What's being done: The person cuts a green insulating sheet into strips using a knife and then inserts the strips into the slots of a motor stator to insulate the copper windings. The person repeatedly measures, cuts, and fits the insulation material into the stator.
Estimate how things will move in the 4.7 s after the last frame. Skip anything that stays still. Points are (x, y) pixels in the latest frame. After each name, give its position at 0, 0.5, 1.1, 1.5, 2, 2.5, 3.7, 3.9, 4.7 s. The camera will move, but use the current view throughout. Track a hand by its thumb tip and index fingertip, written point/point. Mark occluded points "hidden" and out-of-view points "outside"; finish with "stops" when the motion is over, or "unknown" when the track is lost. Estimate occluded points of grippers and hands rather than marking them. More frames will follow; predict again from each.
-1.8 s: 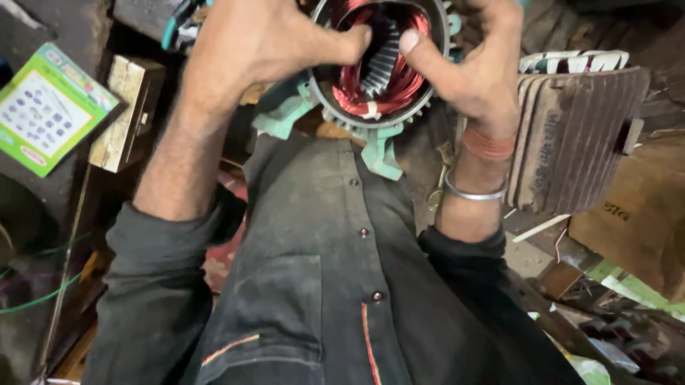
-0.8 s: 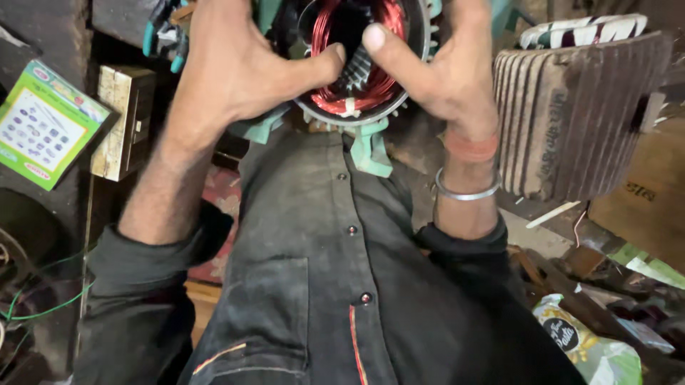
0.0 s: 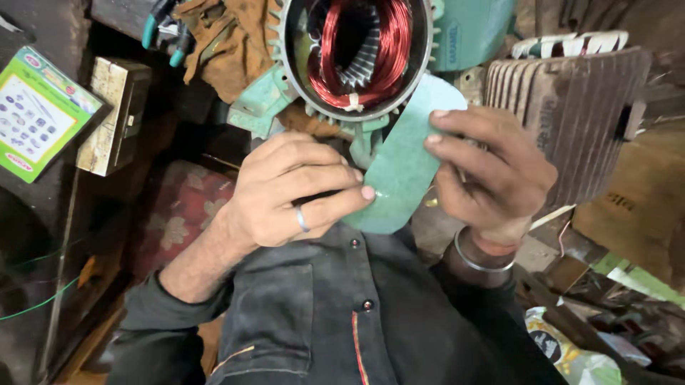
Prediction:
green insulating paper strip: (405, 158) (387, 108) (353, 103) (354, 109) (354, 100) (350, 108) (362, 115) (362, 112) (357, 109)
left hand: (356, 200)/(371, 187) (336, 140)/(348, 116) (295, 99)/(297, 53) (323, 122)/(298, 79) (327, 99)/(310, 66) (316, 104)/(301, 80) (337, 118)/(319, 81) (335, 113)/(317, 73) (331, 108)/(319, 75)
right hand: (431, 157)/(429, 138) (424, 95)/(414, 71) (394, 128)/(384, 107) (377, 143)/(371, 118) (384, 131)/(377, 103) (386, 137)/(368, 113) (422, 138)/(409, 113) (421, 133)/(413, 109) (412, 126)/(406, 104)

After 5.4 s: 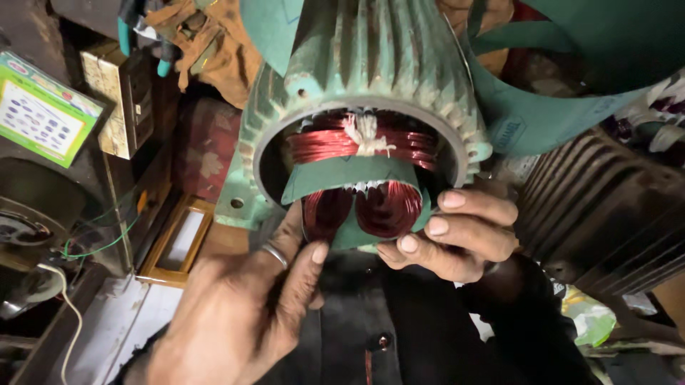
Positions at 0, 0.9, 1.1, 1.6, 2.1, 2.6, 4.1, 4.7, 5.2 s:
green insulating paper strip: (352, 234) (356, 243) (356, 241) (357, 246) (360, 254) (351, 250) (364, 221) (364, 230) (330, 249)
left hand: (321, 257)/(313, 196) (324, 271)/(326, 224) (323, 274)/(309, 223) (319, 277)/(287, 256) (319, 267)/(311, 217) (312, 260)/(300, 222) (314, 275)/(318, 223) (324, 268)/(309, 211) (310, 250)/(294, 217)
right hand: (380, 241)/(405, 244) (388, 260)/(408, 256) (378, 260)/(406, 260) (379, 268)/(403, 261) (385, 263)/(406, 252) (387, 268)/(407, 256) (384, 254)/(373, 262) (399, 273)/(401, 277) (368, 256)/(366, 261)

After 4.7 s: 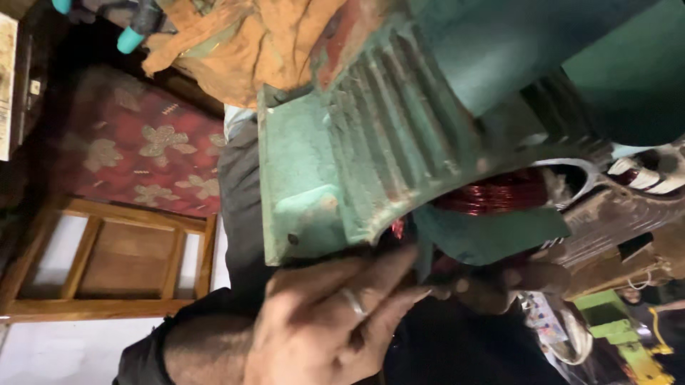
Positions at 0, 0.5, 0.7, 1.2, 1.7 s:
green insulating paper strip: (425, 252) (405, 279) (420, 279) (363, 266) (381, 266)
left hand: (414, 303)/(405, 248) (394, 285)/(384, 253) (385, 273)/(375, 254) (394, 297)/(388, 280) (406, 296)/(410, 278)
right hand: (436, 285)/(452, 291) (420, 275)/(438, 286) (415, 280)/(439, 288) (415, 306)/(446, 298) (438, 294)/(472, 276)

